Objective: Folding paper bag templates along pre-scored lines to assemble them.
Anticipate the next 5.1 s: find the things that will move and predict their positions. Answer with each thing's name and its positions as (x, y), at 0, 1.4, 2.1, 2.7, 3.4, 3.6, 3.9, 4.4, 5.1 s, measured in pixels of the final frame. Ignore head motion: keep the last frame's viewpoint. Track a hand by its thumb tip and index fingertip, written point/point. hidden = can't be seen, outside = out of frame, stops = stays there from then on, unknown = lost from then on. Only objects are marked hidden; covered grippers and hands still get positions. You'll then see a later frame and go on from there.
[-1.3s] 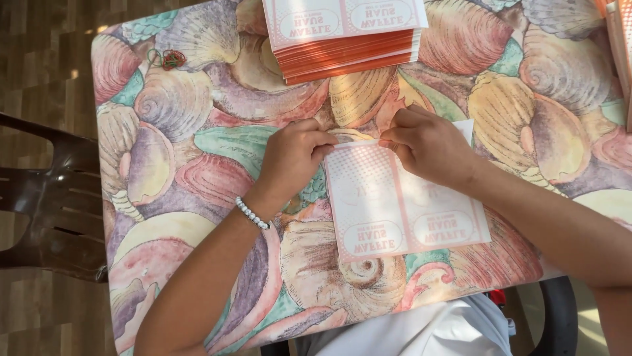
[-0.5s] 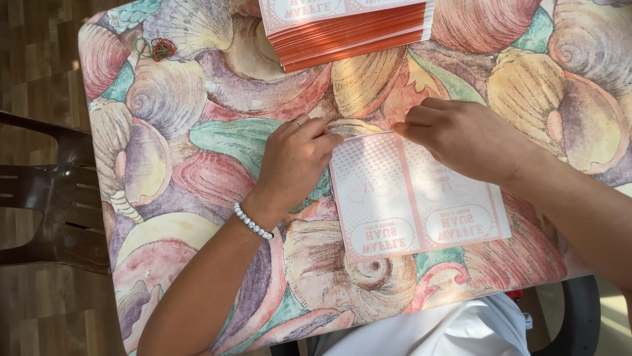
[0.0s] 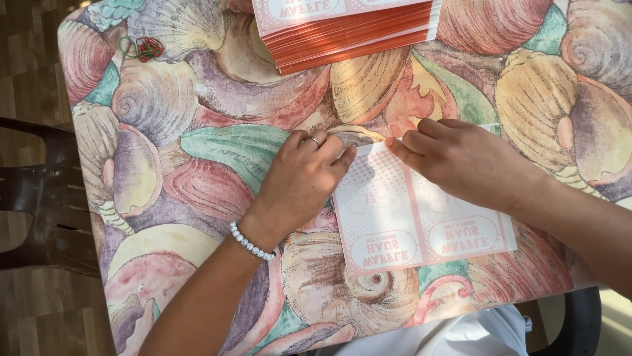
left hand: (343, 158)/(350, 152) (368, 182)/(377, 162) (367, 187)/(373, 151) (373, 187)/(372, 146) (380, 178)/(388, 142) (378, 174)/(388, 142) (375, 165)/(419, 132) (382, 162)/(424, 132) (379, 167)/(412, 146)
right hand: (429, 156)/(395, 143) (413, 158)/(390, 148) (440, 146)/(442, 150) (472, 147)/(457, 137) (494, 139)/(486, 143) (494, 141)/(459, 127) (487, 143)/(459, 129) (487, 141)/(460, 129) (454, 141)/(442, 141)

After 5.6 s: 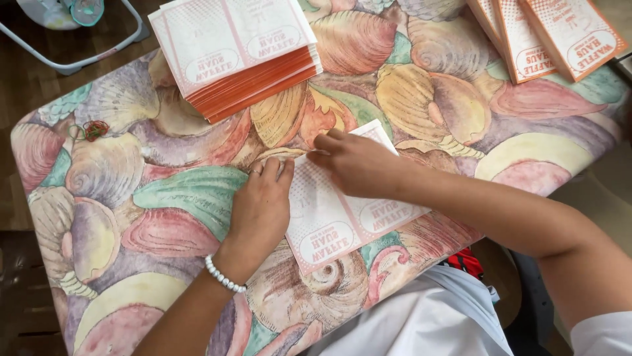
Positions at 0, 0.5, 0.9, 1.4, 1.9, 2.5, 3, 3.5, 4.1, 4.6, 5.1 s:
orange and white Waffle Haus paper bag template: (342, 198) (342, 197) (344, 198) (339, 196) (358, 192) (375, 121) (384, 132) (358, 188) stops
left hand: (273, 189)/(289, 165) (293, 177)/(282, 173) (309, 183)/(289, 169) (342, 163)/(318, 143) (357, 156)/(341, 150) (325, 121)/(330, 120) (334, 134)/(336, 137) (289, 169)/(284, 154) (297, 176)/(288, 150) stops
right hand: (338, 162)/(327, 165) (380, 136)/(376, 138) (329, 160)/(328, 163) (367, 138)/(364, 137) (406, 72)/(393, 71) (410, 1)/outside (295, 60)/(305, 62) (290, 140)/(293, 138) (296, 146)/(292, 142) (318, 145)/(322, 148) (330, 152)/(318, 146)

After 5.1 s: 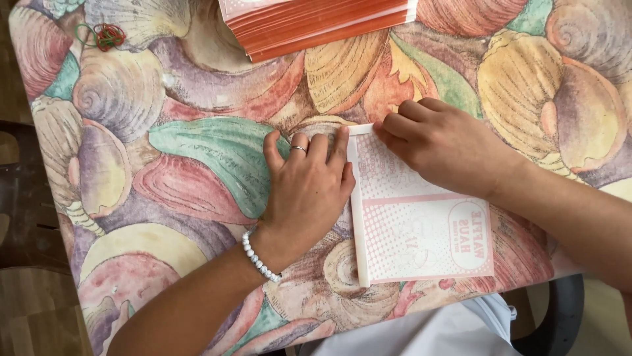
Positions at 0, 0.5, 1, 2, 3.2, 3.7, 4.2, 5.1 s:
orange and white Waffle Haus paper bag template: (423, 198) (425, 202) (429, 202) (424, 201) (430, 202) (427, 202) (424, 202) (426, 183)
left hand: (350, 167)/(348, 128) (350, 167)/(350, 126) (352, 163)/(370, 118) (349, 161)/(373, 127) (371, 159)/(393, 127) (372, 160)/(392, 125) (357, 158)/(361, 144) (381, 125)/(366, 126)
right hand: (395, 142)/(383, 131) (400, 143)/(379, 128) (392, 141)/(385, 134) (475, 137)/(448, 131) (460, 137)/(448, 122) (506, 122)/(483, 114) (464, 140)/(461, 140) (482, 84)/(483, 48)

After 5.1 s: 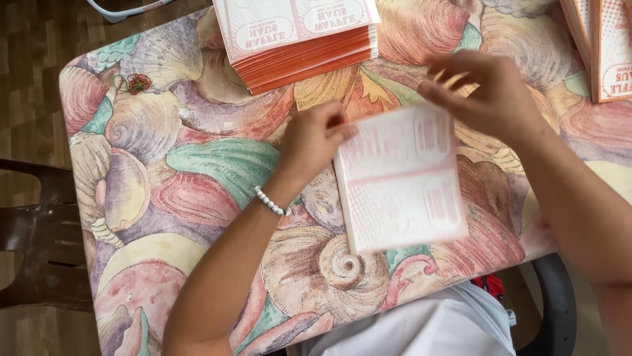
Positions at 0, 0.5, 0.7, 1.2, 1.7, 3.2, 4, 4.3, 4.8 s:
orange and white Waffle Haus paper bag template: (400, 176) (415, 103) (415, 108) (414, 130) (399, 148) (403, 155) (392, 145) (376, 161) (396, 141)
left hand: (359, 132)/(347, 133) (354, 129)/(357, 113) (354, 128)/(360, 113) (329, 105)/(344, 101) (379, 126)/(384, 115) (364, 134)/(365, 122) (372, 137)/(370, 129) (354, 124)/(349, 123) (355, 124)/(351, 117)
right hand: (428, 92)/(426, 68) (439, 106)/(438, 88) (440, 106)/(439, 88) (454, 105)/(449, 109) (430, 163)/(423, 41) (432, 146)/(458, 93) (411, 158)/(419, 144) (408, 184)/(423, 153) (443, 122)/(455, 106)

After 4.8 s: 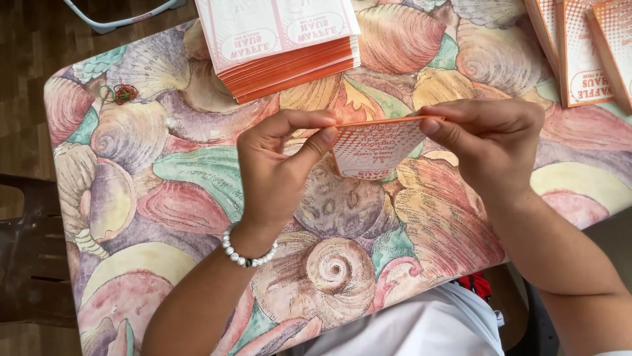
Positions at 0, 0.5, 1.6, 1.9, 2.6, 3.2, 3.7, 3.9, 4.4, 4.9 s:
orange and white Waffle Haus paper bag template: (376, 145) (369, 159) (391, 136) (387, 136) (390, 135) (384, 137) (384, 135) (385, 134) (394, 134) (395, 140)
left hand: (336, 130)/(332, 123) (334, 127)/(328, 124) (329, 136)/(325, 129) (348, 156)/(353, 131) (348, 161)/(354, 123) (349, 163)/(353, 123) (354, 169)/(357, 125) (353, 163)/(355, 124) (346, 163)/(351, 126) (352, 119)/(344, 111)
right hand: (421, 127)/(432, 112) (419, 136)/(434, 121) (359, 165)/(367, 171) (364, 171)/(360, 172) (413, 175)/(401, 164) (384, 116)/(374, 114) (403, 175)/(398, 162) (409, 168)/(403, 169) (394, 124)/(382, 119) (426, 116)/(407, 105)

